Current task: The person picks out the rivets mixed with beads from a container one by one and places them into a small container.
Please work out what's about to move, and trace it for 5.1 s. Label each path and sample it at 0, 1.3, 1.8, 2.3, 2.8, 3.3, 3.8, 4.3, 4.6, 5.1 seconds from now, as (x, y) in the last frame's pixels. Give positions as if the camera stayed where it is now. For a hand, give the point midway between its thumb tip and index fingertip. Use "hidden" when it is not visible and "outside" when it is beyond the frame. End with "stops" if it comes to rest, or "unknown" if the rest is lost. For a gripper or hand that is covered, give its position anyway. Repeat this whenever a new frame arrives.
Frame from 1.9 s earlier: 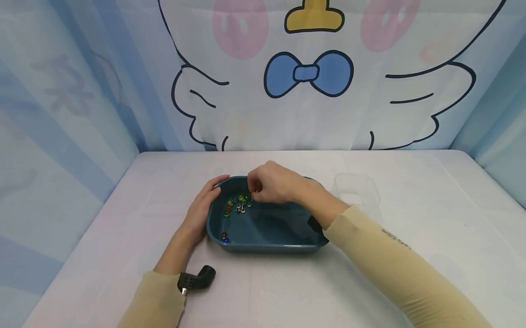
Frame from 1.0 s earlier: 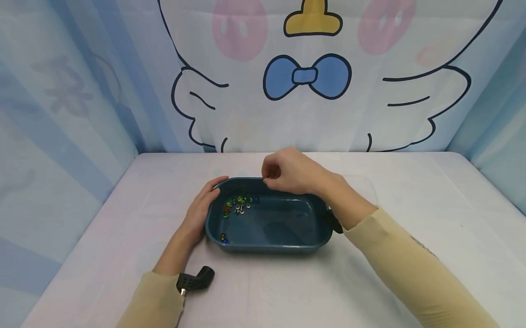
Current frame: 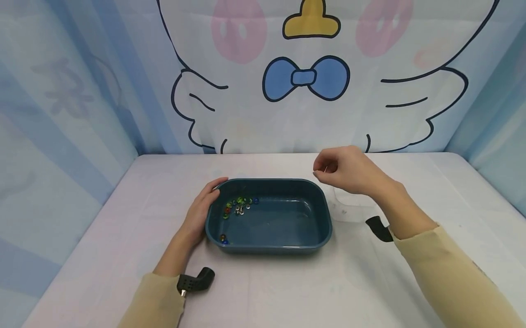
small silver rivet: (314, 173) (342, 184) (339, 200) (335, 216) (335, 216) (335, 216) (335, 216) hidden hidden hidden
right hand: (318, 175) (345, 185) (342, 178) (333, 172) (324, 167) (308, 162) (293, 161) (281, 162) (274, 164) (260, 171)

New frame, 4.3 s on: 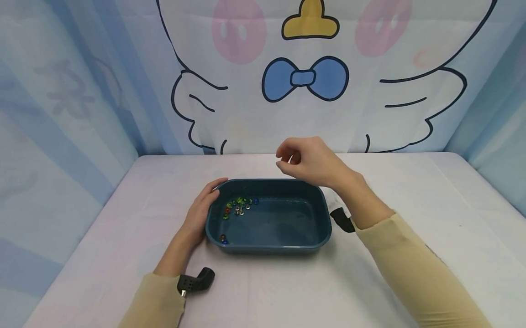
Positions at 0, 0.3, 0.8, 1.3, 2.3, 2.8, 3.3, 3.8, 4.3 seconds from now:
right hand: (281, 162) (273, 164) (259, 171) (248, 179) (243, 193) (247, 200) (249, 202) (249, 206) (250, 209)

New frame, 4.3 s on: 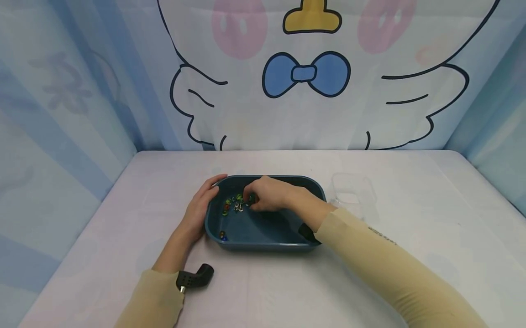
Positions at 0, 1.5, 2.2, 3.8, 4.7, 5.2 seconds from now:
small silver rivet: (247, 205) (254, 207) (253, 205) (257, 181) (289, 172) (315, 168)
right hand: (250, 206) (256, 208) (256, 206) (260, 182) (294, 172) (319, 169)

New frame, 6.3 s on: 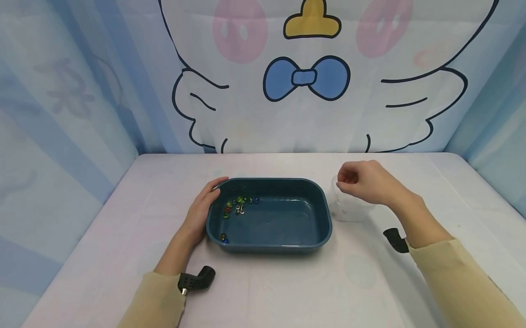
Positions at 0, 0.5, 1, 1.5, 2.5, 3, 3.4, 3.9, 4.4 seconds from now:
small silver rivet: (337, 185) (335, 182) (341, 197) stops
right hand: (341, 185) (338, 181) (332, 178) (321, 175) (287, 165) (271, 167) (258, 173) (248, 187) (245, 198)

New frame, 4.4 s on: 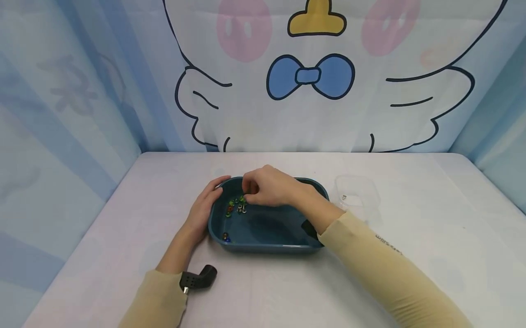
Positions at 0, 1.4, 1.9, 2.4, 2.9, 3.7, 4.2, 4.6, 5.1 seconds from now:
small silver rivet: (244, 211) (244, 211) (245, 213) (250, 218) (252, 218) (251, 213) (253, 210) (254, 206) (254, 202)
right hand: (248, 197) (246, 208) (247, 213) (250, 218) (253, 218) (254, 214) (256, 209) (257, 206) (257, 201)

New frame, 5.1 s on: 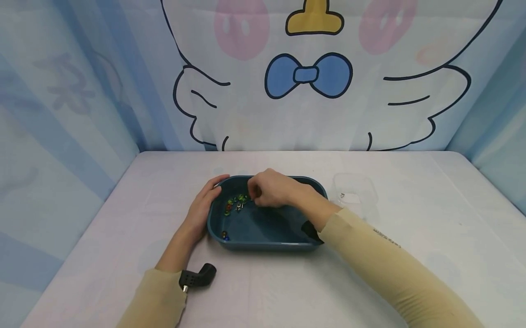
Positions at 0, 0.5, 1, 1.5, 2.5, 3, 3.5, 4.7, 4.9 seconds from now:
small silver rivet: (252, 200) (253, 198) (255, 187) (266, 177) (301, 170) (322, 172) (334, 175) (343, 184) hidden
right hand: (256, 200) (256, 198) (258, 187) (270, 179) (305, 170) (326, 172) (337, 175) (346, 185) (345, 182)

